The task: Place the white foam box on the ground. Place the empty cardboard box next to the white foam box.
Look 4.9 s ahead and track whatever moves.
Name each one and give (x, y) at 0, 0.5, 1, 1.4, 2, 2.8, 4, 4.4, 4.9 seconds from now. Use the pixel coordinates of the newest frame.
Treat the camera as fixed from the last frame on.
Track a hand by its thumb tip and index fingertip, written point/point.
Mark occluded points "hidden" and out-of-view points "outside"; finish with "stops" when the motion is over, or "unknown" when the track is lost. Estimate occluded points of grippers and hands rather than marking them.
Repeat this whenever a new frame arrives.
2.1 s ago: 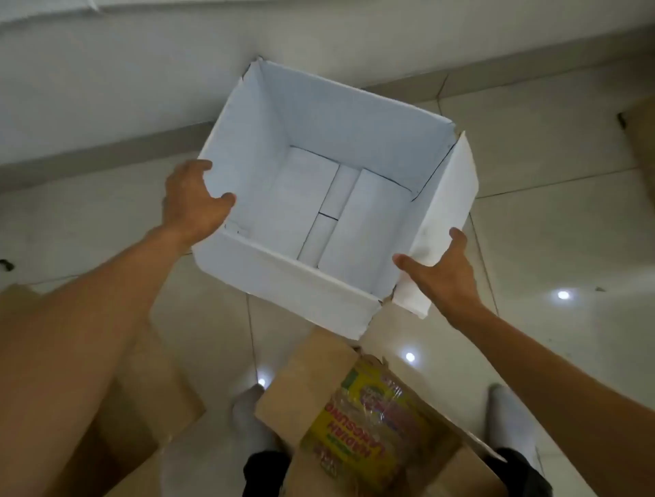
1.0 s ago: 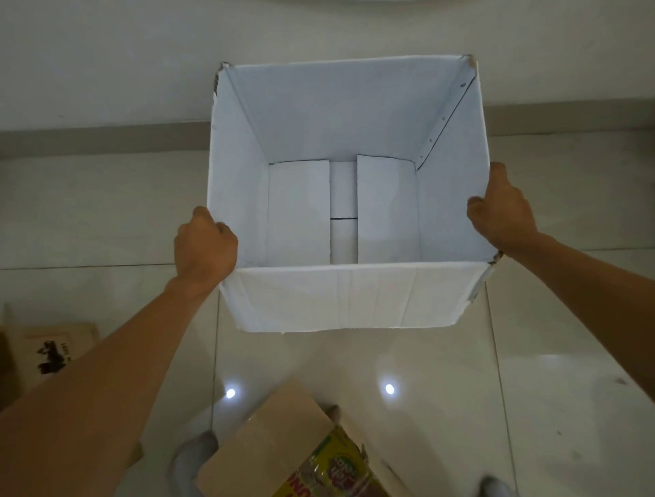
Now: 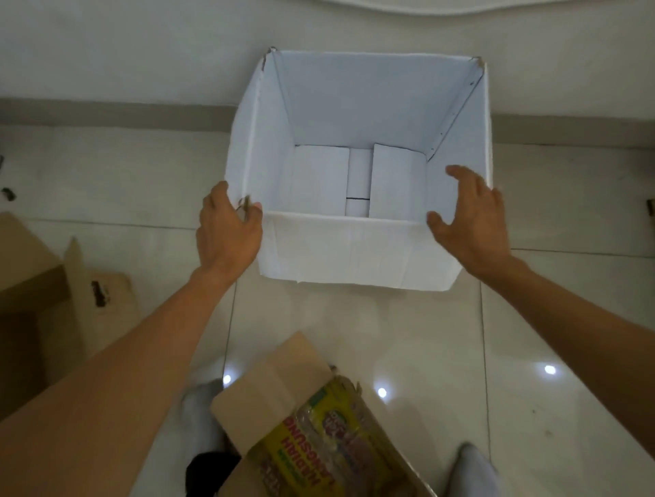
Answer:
empty brown cardboard box: (51, 323) (51, 323) (51, 323) (51, 323) (89, 328) (108, 329) (95, 324) stops
left hand: (254, 199)/(221, 181) (90, 386)/(79, 355) outside outside outside outside outside outside outside
right hand: (431, 214)/(449, 170) (242, 368)/(267, 321) outside/(70, 491) outside (83, 457)/(82, 448) (108, 429)/(116, 419) (84, 437)/(122, 427) outside outside

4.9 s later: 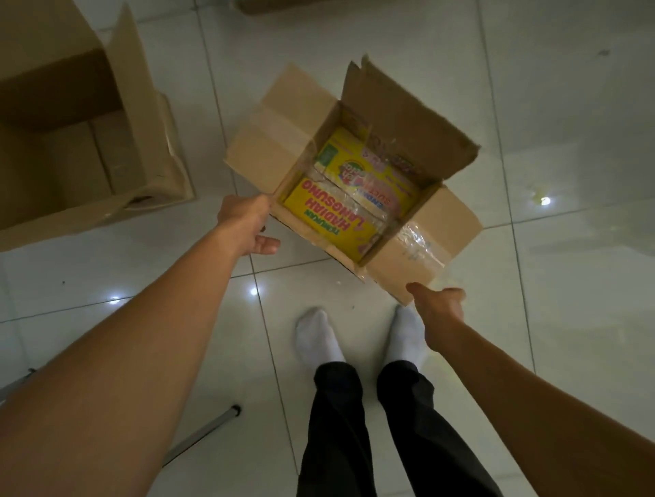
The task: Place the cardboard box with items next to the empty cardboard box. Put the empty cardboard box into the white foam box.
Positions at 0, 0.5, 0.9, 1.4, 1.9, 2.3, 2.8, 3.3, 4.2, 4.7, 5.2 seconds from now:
empty brown cardboard box: (72, 133) (72, 133) (72, 133) (72, 133) (72, 133) (72, 133) (72, 133) (80, 147) outside outside hidden
small cardboard box with yellow print inside: (353, 187) (359, 181) (358, 166) stops
left hand: (275, 201)/(265, 212) (275, 245)/(284, 239) (324, 246)/(329, 253) (331, 237)/(335, 247) (303, 213)/(302, 239) (139, 188)/(160, 213) outside outside outside unknown
right hand: (412, 286)/(440, 295) (440, 270)/(435, 265) (477, 198)/(468, 192) (485, 191)/(474, 186) (477, 181)/(512, 147) (253, 178)/(270, 157) (105, 153)/(114, 94) (118, 112)/(135, 56) outside unknown

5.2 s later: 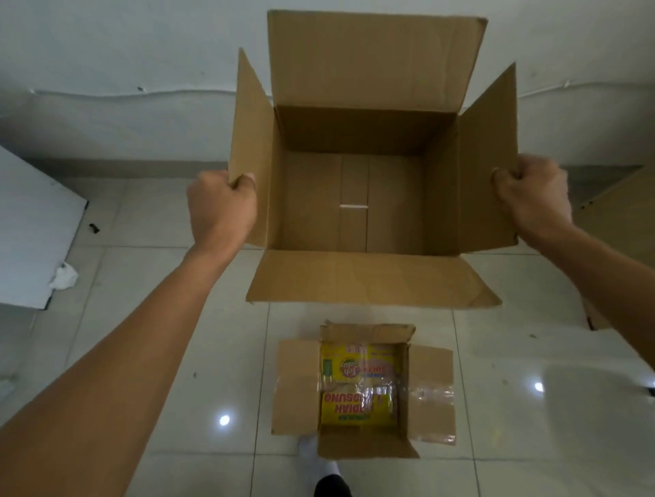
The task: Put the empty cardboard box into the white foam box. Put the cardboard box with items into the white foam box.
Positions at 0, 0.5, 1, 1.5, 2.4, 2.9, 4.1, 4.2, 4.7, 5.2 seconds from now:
empty brown cardboard box: (363, 179) (376, 156) (374, 183) (372, 191) (368, 163) stops
small cardboard box with yellow print inside: (363, 389) (363, 389) (363, 389) (363, 389) (363, 389) (363, 389) (372, 387) (378, 384) (419, 317) (394, 162)
left hand: (247, 173)/(246, 200) (301, 148)/(304, 162) (312, 177)/(307, 180) (320, 190)/(301, 176) (338, 266)/(319, 246) (320, 376)/(290, 349) (315, 391)/(309, 417) (317, 390)/(312, 420) (329, 320)/(323, 360) (321, 158)/(315, 180)
right hand: (499, 162)/(493, 172) (465, 146)/(461, 154) (441, 174)/(441, 181) (427, 190)/(432, 173) (423, 254)/(422, 236) (417, 376)/(421, 353) (437, 388)/(442, 389) (446, 385)/(452, 386) (518, 324)/(524, 327) (485, 167)/(491, 168)

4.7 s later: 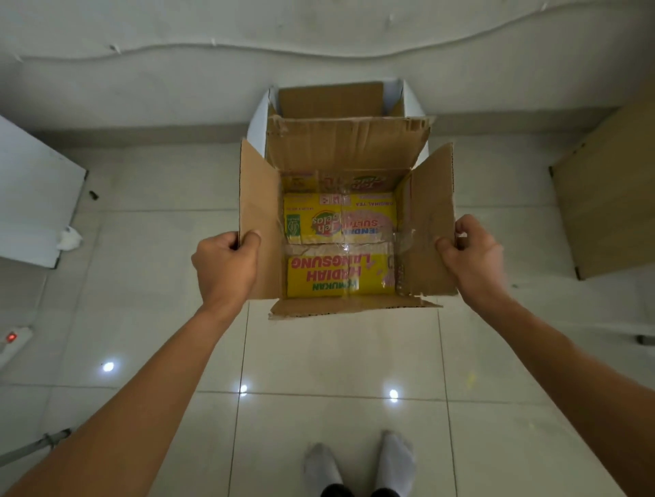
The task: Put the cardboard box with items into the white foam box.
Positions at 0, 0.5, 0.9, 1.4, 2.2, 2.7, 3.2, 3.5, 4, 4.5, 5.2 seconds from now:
white box: (338, 108) (338, 108) (338, 108) (338, 108) (338, 108) (338, 108) (338, 108) (338, 108) (336, 105) (362, 104) (560, 140)
empty brown cardboard box: (333, 101) (333, 101) (333, 101) (333, 101) (333, 101) (333, 101) (333, 101) (333, 101) (334, 106) (356, 112) (521, 147)
small cardboard box with yellow print inside: (346, 231) (331, 90) (332, 107) (332, 135) (329, 160) (328, 155) (328, 155) (328, 155) (331, 149) (347, 155) (480, 181)
left hand: (255, 230)/(246, 263) (256, 86)/(247, 104) (277, 107)/(272, 117) (282, 130)/(281, 141) (317, 180)/(288, 164) (328, 165)/(315, 175) (319, 159)/(302, 162) (286, 175)/(276, 147) (273, 163)/(261, 165) (289, 166)/(288, 170) (423, 189)/(419, 192)
right hand: (441, 234)/(448, 237) (420, 86)/(424, 86) (393, 104)/(396, 102) (382, 128)/(385, 128) (375, 179)/(375, 171) (337, 132)/(335, 127) (334, 130)/(332, 121) (386, 169)/(379, 157) (394, 155)/(419, 142) (419, 164)/(421, 163) (556, 197)/(560, 193)

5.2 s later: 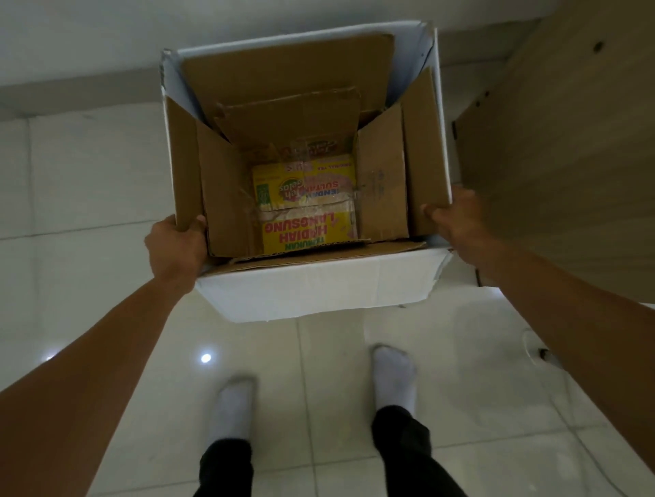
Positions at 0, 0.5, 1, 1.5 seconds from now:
white box: (310, 174) (392, 174) (404, 177) (399, 178)
empty brown cardboard box: (303, 154) (392, 150) (402, 154) (403, 154)
small cardboard box with yellow print inside: (303, 187) (388, 185) (394, 188) (397, 190)
left hand: (198, 219)/(199, 220) (293, 211)/(291, 213) (302, 214)/(294, 217) (309, 206)/(267, 209)
right hand: (421, 206)/(432, 194) (509, 201)/(522, 190) (530, 209)/(549, 191) (529, 224)/(559, 193)

